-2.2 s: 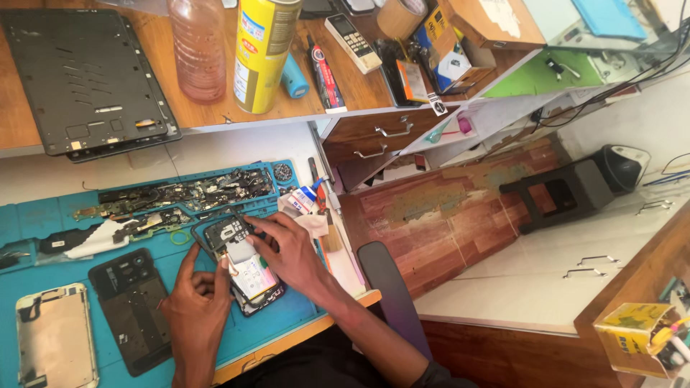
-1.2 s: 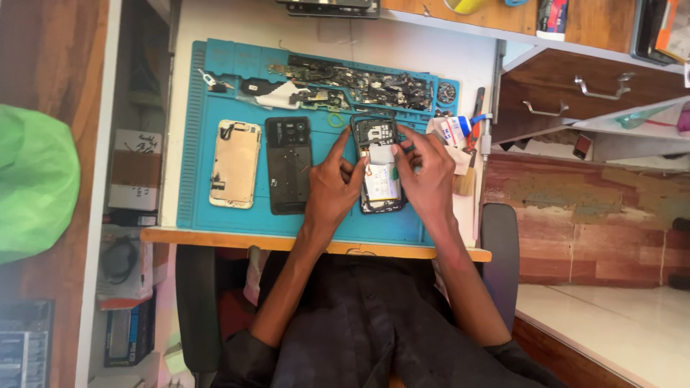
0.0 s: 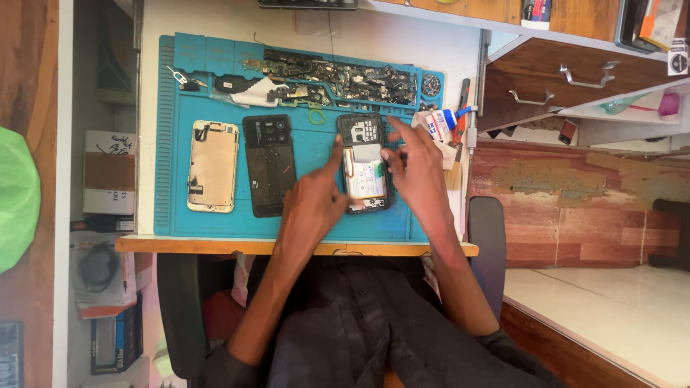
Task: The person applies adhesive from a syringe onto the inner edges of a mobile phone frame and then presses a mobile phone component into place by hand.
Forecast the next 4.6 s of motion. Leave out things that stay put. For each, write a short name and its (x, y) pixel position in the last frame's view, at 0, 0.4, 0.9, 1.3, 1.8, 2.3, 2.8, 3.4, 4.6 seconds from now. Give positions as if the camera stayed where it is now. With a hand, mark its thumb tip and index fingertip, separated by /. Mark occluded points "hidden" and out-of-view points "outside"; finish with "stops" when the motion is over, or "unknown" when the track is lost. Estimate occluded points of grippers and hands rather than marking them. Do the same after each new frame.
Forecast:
hollow black phone frame: (363, 163) (362, 162) (376, 167) (374, 169) (367, 166) (366, 166) (364, 167) (336, 162) (325, 165)
silver precision screwdriver: (472, 131) (472, 131) (472, 131) (472, 131) (472, 131) (472, 131) (472, 131) (472, 131) (439, 111)
left hand: (357, 202)/(336, 138) (364, 220)/(347, 152) (367, 225)/(344, 152) (366, 227)/(345, 155) (364, 226)/(338, 158) (364, 224)/(339, 157) (364, 225)/(333, 155) (342, 207)/(304, 162) (299, 201)/(266, 159)
right hand: (385, 152)/(389, 117) (382, 122)/(375, 111) (400, 127)/(394, 122) (396, 131)/(387, 116) (381, 131)/(378, 108) (379, 131)/(378, 113) (381, 129)/(379, 109) (329, 148)/(329, 118) (453, 114)/(449, 103)

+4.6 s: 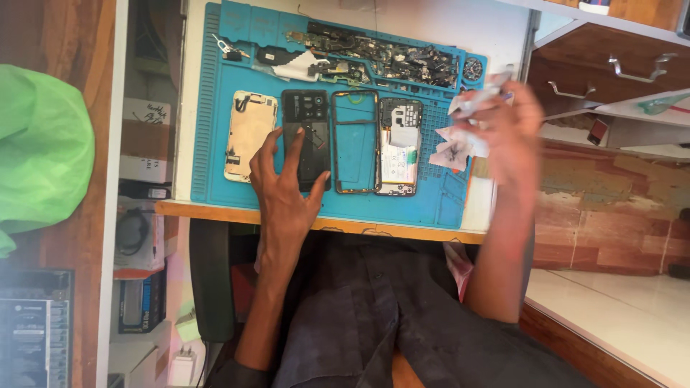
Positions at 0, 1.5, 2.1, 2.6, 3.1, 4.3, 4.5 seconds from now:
silver precision screwdriver: (480, 97) (313, 131) (310, 135) (341, 135) (350, 134) (363, 131) (395, 120)
left hand: (327, 177)/(300, 130) (313, 186)/(291, 169) (294, 189)/(272, 152) (314, 179)/(295, 152) (325, 162)/(318, 155) (326, 164)/(319, 155) (333, 164)/(328, 154)
right hand: (494, 100)/(491, 89) (313, 143)/(322, 92) (308, 149)/(314, 99) (339, 140)/(359, 95) (348, 139)/(369, 96) (364, 136)/(387, 91) (398, 124)/(415, 85)

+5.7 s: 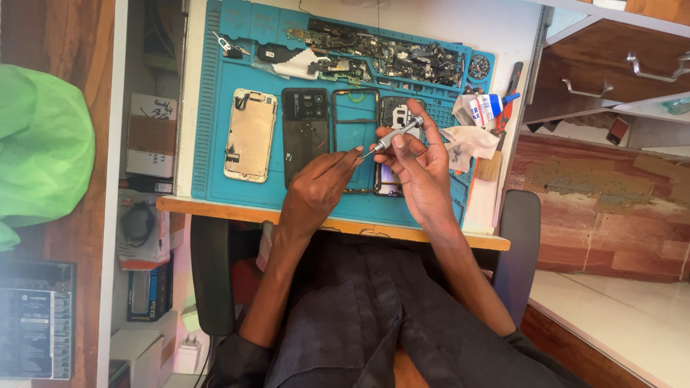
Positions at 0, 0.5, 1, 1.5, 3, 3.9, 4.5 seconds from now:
silver precision screwdriver: (392, 137) (465, 119) (463, 119) (462, 120) (441, 140) stops
left hand: (358, 168)/(359, 148) (386, 178)/(393, 171) (385, 181)/(390, 170) (403, 139)/(411, 126) (417, 125)/(418, 114) (411, 136)/(417, 125) (410, 136)/(415, 126)
right hand: (399, 141)/(409, 103) (459, 122)/(497, 94) (455, 122)/(497, 94) (454, 123)/(495, 98) (431, 122)/(425, 110) (423, 123)/(422, 120) (421, 120)/(421, 117)

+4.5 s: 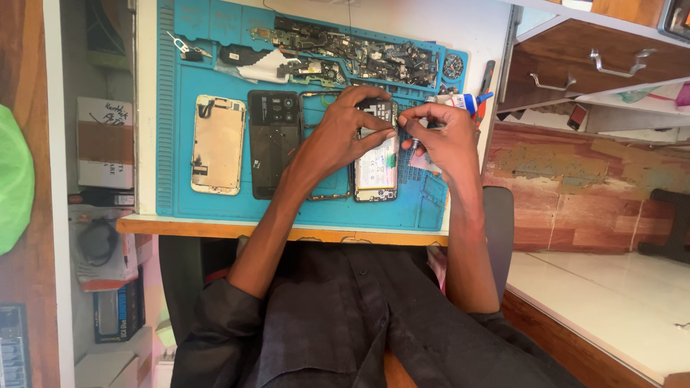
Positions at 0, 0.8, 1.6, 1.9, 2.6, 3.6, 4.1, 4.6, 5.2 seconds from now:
silver precision screwdriver: (418, 138) (417, 139) (409, 147) (409, 147) (409, 147) (421, 133) (425, 132) (435, 127) (434, 112)
left hand: (390, 138)/(395, 127) (390, 138)/(393, 128) (390, 137)/(391, 129) (391, 137)/(392, 128) (391, 138)/(392, 127) (355, 116)/(354, 108) (365, 140)/(367, 133) (382, 141)/(382, 131) (382, 138)/(386, 124)
right hand: (401, 120)/(401, 117) (400, 122)/(400, 117) (399, 117)/(400, 113) (399, 117)/(402, 115) (399, 117)/(401, 116) (394, 119)/(397, 122) (393, 119)/(403, 122) (420, 107)/(418, 105) (432, 114)/(459, 82)

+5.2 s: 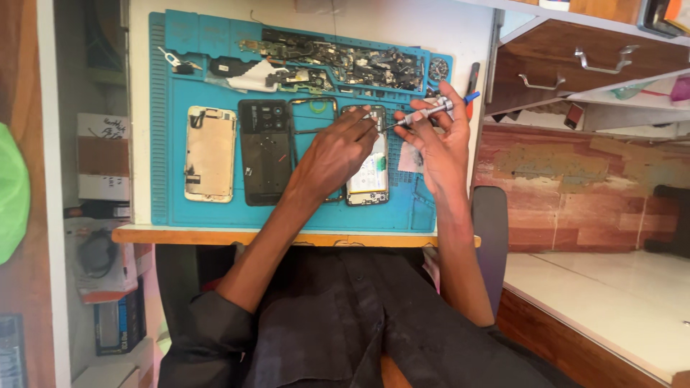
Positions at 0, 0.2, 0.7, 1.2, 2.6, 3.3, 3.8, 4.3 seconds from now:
silver precision screwdriver: (420, 114) (422, 118) (422, 118) (421, 117) (422, 117) (411, 119) (400, 125) (395, 126)
right hand: (418, 116)/(443, 84) (419, 119)/(443, 87) (420, 119)/(443, 88) (418, 121)/(441, 86) (417, 117)/(443, 87) (400, 130)/(424, 81) (397, 136)/(399, 101) (397, 134)/(394, 99)

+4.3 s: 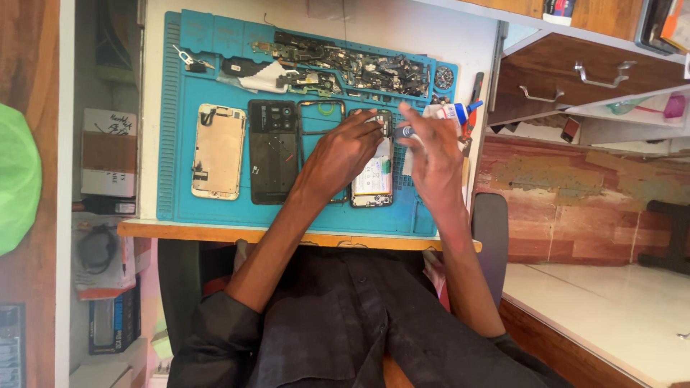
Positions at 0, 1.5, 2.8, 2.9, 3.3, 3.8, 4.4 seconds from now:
silver precision screwdriver: (405, 130) (429, 124) (436, 115) (438, 107) (404, 102) (389, 96) (385, 98)
left hand: (376, 144)/(380, 133) (376, 145)/(381, 136) (377, 145)/(381, 136) (377, 147)/(380, 138) (346, 134)/(345, 125) (349, 132)/(349, 121) (350, 132)/(350, 122)
right hand: (406, 138)/(406, 104) (417, 128)/(466, 91) (427, 122)/(472, 85) (432, 109)/(471, 75) (399, 104)/(436, 71) (379, 102)/(422, 61) (375, 106)/(412, 63)

